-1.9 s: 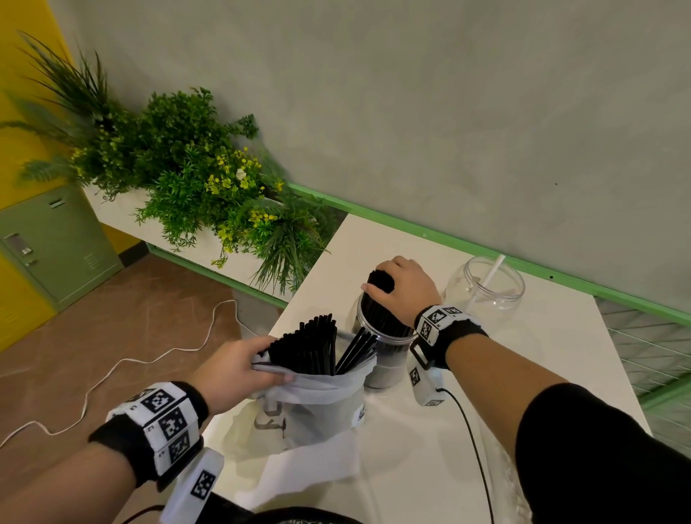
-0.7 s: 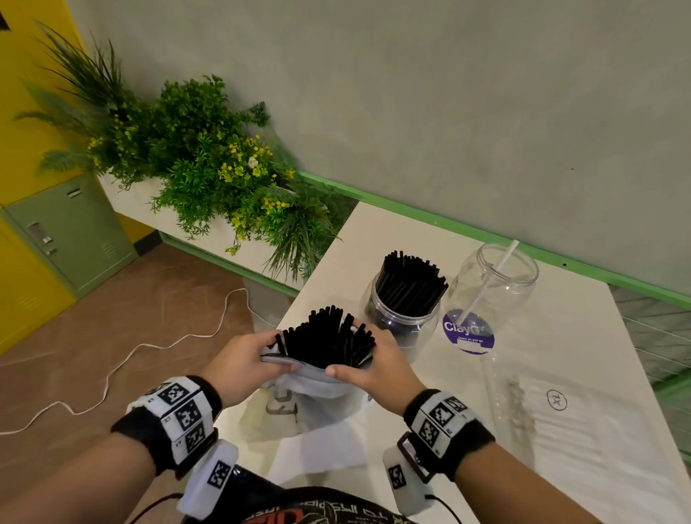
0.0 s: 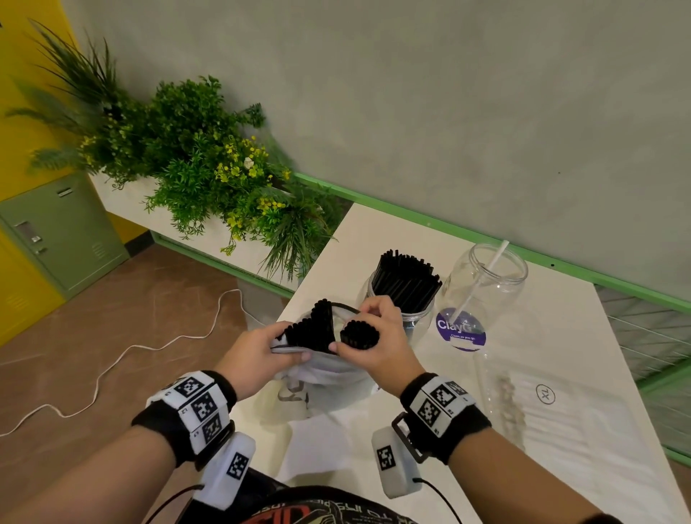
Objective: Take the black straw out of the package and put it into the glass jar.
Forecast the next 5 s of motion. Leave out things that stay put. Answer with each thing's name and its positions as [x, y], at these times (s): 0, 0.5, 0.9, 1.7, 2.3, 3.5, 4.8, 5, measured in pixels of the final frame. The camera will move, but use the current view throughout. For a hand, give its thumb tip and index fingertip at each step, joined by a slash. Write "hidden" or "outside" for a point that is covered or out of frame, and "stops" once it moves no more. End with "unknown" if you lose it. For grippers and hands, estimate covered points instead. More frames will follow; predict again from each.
translucent zip bag: [321, 380] [327, 381] [328, 385] [337, 374] [341, 372] stops
bundle of black straws: [360, 335] [367, 326] [362, 333] [382, 296] [403, 265] [451, 239] [425, 258] [420, 269]
left hand: [310, 357]/[314, 334] [311, 356]/[318, 337] [310, 360]/[314, 342] [317, 348]/[319, 334] [317, 347]/[319, 329] [321, 346]/[321, 331] [312, 343]/[313, 330] [313, 345]/[317, 336]
right hand: [330, 344]/[343, 332] [334, 334]/[354, 327] [334, 341]/[350, 328] [368, 273]/[378, 259] [408, 220]/[423, 188] [458, 188]/[476, 156] [437, 224]/[450, 203] [418, 247]/[429, 233]

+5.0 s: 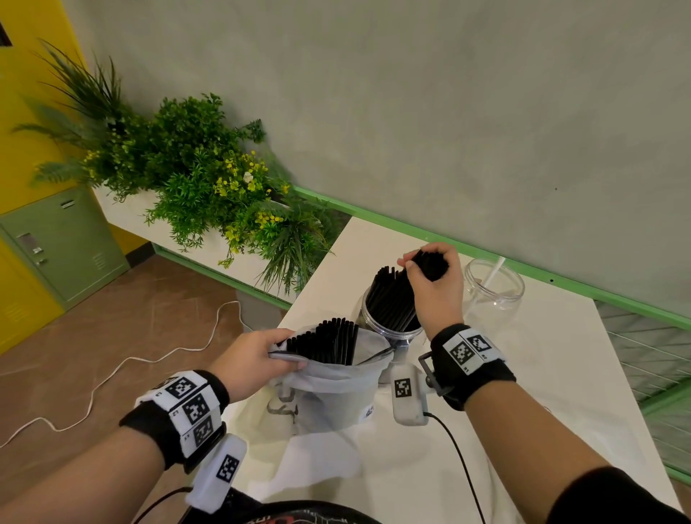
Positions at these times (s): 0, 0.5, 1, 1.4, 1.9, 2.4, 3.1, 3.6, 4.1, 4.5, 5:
translucent zip bag: [333, 391] [331, 393] [329, 393] [327, 394] [327, 390] [324, 385] [325, 389] [326, 389] [325, 389] [324, 392] [316, 402]
bundle of black straws: [412, 287] [405, 302] hidden hidden hidden hidden hidden hidden hidden hidden hidden
left hand: [303, 364]/[308, 355] [305, 364]/[306, 356] [301, 367]/[303, 360] [300, 369]/[302, 360] [298, 364]/[302, 352] [297, 358]/[299, 348] [296, 360]/[297, 353] [298, 361]/[300, 355] [297, 363]/[299, 358] [293, 366]/[299, 357] [293, 380]/[289, 363]
right hand: [410, 265]/[421, 252] [415, 272]/[412, 265] [396, 295]/[406, 261] [379, 303]/[376, 270] [386, 291]/[381, 264] [368, 284]/[372, 264] [391, 268]/[390, 258] [366, 288]/[375, 266] [376, 273]/[383, 265] [375, 288]/[374, 273] [365, 383]/[365, 369]

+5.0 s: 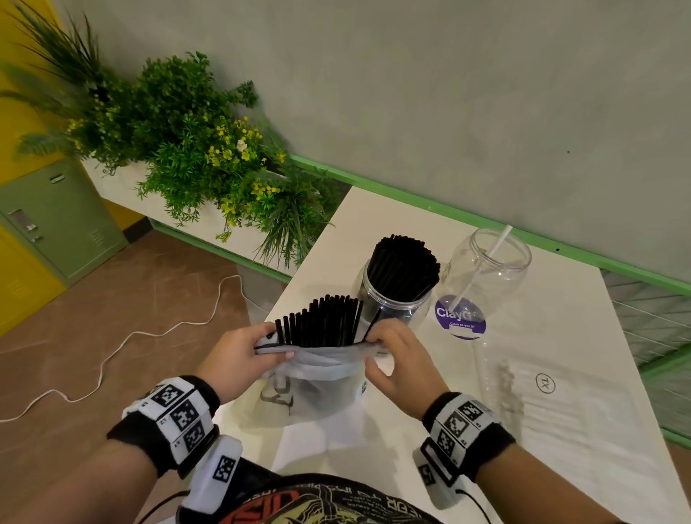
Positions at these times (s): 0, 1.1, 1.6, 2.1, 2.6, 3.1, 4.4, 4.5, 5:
translucent zip bag: [317, 376] [314, 398] [319, 391] [324, 388] [333, 385] [333, 377] [332, 376] stops
bundle of black straws: hidden [346, 334] [352, 331] [371, 325] [394, 300] [420, 264] [456, 217] [447, 226] [462, 234]
left hand: [293, 355]/[289, 338] [306, 376]/[311, 373] [307, 362]/[306, 355] [311, 361]/[300, 357] [307, 359]/[295, 356] [302, 350]/[295, 348] stops
right hand: [367, 356]/[367, 343] [307, 369]/[323, 330] [327, 354]/[335, 328] [345, 328]/[353, 318] [393, 266]/[393, 266] [429, 215]/[439, 208] [475, 162]/[488, 153] [462, 175]/[474, 168] [487, 189]/[502, 182]

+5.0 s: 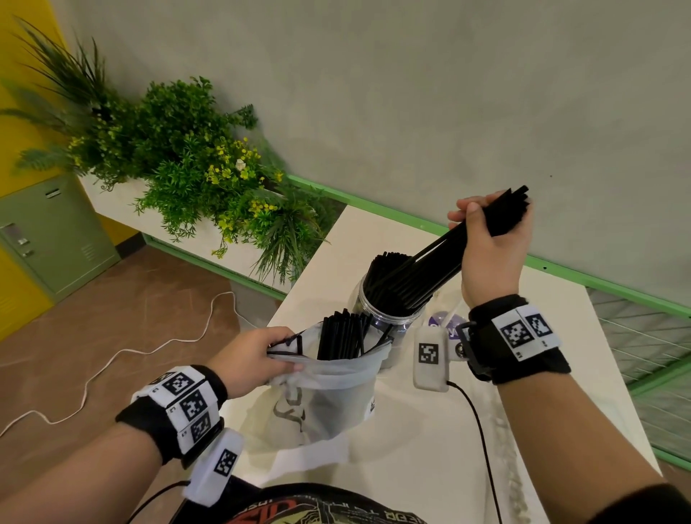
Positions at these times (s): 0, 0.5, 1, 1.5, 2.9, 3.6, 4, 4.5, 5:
translucent zip bag: [324, 391] [325, 396] [326, 391] [321, 386] [321, 402] [336, 399] [330, 408] [334, 402] [336, 395]
bundle of black straws: [453, 251] [417, 271] [401, 284] hidden hidden hidden hidden hidden hidden
bundle of black straws: [343, 335] [343, 335] [343, 335] [343, 335] [348, 347] [377, 344] [384, 365] [419, 298] [443, 230]
left hand: [300, 366]/[296, 361] [300, 367]/[294, 361] [300, 363]/[294, 359] [300, 362]/[291, 358] [302, 383]/[310, 378] [301, 373]/[307, 378] [309, 400]/[326, 345] [310, 449]/[323, 393] [303, 401]/[308, 372]
right hand: [476, 209]/[489, 203] [406, 248]/[413, 246] [415, 257]/[407, 236] [369, 290]/[371, 255] [334, 379]/[347, 335] [359, 329]/[363, 328] [357, 375]/[363, 371] [391, 297]/[391, 297] [416, 230]/[422, 228]

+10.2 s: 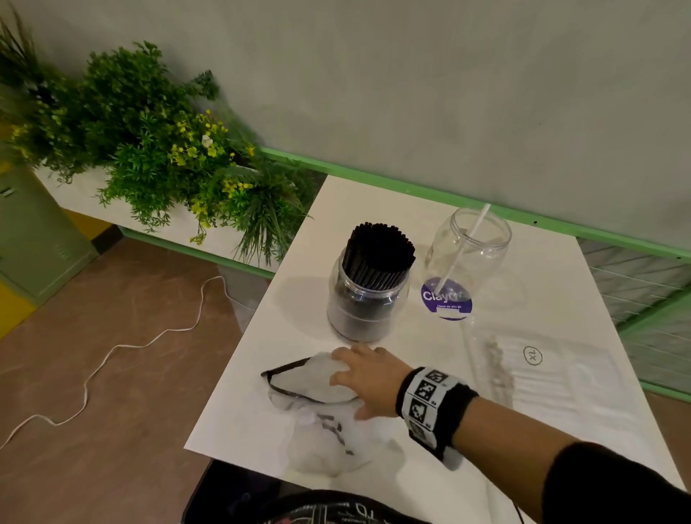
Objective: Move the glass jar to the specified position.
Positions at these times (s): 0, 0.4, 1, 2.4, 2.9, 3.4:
clear glass jar: [469, 251] [469, 251] hidden [454, 327] stops
white straw: [463, 247] [463, 247] [463, 247] hidden hidden [462, 311]

